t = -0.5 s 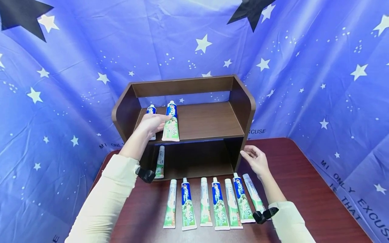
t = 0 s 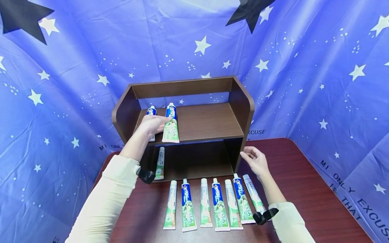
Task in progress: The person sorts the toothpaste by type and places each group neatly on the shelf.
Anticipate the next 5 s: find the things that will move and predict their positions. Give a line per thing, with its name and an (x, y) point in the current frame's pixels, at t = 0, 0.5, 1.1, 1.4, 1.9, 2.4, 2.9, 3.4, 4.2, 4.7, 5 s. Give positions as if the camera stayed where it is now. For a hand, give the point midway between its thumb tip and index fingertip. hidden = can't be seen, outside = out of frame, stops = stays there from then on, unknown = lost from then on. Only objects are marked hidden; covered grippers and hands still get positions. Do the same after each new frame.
left hand: (171, 119) (170, 119) (168, 117) (167, 117) (167, 117) (168, 119) (168, 118) (167, 119) (165, 167) (168, 194) (170, 200)

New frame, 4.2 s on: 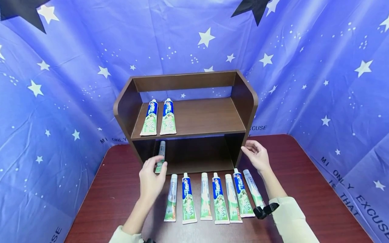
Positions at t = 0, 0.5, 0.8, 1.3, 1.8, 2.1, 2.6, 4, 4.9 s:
slim white and green toothpaste tube: (172, 198) (172, 198) (172, 198) (172, 197) (172, 198) (173, 198) (173, 198) (171, 196) (172, 178)
left hand: (166, 161) (169, 188) (171, 193) (172, 196) (173, 198) (173, 198) (174, 198) (174, 197) (175, 178)

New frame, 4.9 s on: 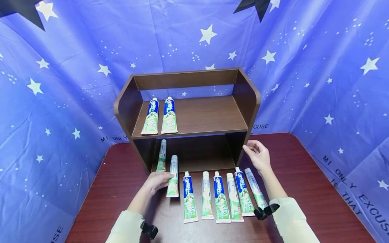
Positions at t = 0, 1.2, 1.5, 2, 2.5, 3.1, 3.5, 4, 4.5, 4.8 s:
slim white and green toothpaste tube: (173, 177) (175, 153) (175, 154) (174, 154) stops
left hand: (177, 177) (176, 153) (176, 154) (175, 155) (174, 155) (174, 157) (174, 169) (179, 185) (183, 191) (187, 192)

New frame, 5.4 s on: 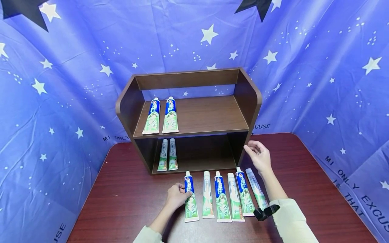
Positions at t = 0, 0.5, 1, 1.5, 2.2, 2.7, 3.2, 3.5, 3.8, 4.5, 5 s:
blue and green toothpaste tube: (190, 197) (191, 197) (191, 197) (192, 196) (192, 196) (191, 197) (190, 197) (190, 196) (191, 197) (191, 193) (193, 189)
left hand: (190, 192) (191, 193) (192, 193) (194, 194) (194, 193) (192, 194) (193, 194) (192, 194) (192, 195) (195, 189) (197, 184)

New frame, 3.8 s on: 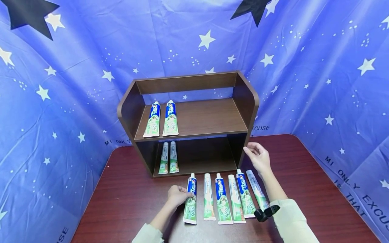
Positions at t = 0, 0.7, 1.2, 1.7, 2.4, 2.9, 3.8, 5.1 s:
blue and green toothpaste tube: (191, 199) (192, 195) (194, 191) (198, 183) (201, 152) (196, 123) (189, 115) (189, 116)
left hand: (193, 197) (195, 191) (197, 186) (201, 176) (202, 145) (196, 118) (189, 110) (190, 112)

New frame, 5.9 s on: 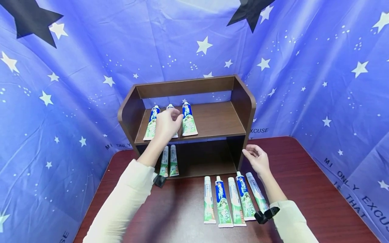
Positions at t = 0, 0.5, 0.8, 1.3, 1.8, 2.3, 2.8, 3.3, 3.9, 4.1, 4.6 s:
slim white and green toothpaste tube: (208, 200) (208, 200) (208, 200) (208, 200) (208, 200) (208, 200) (208, 198) (199, 198) (194, 199) stops
left hand: (183, 114) (182, 151) (188, 179) (193, 199) (203, 195) (206, 194) (209, 195) (202, 194) (197, 196) stops

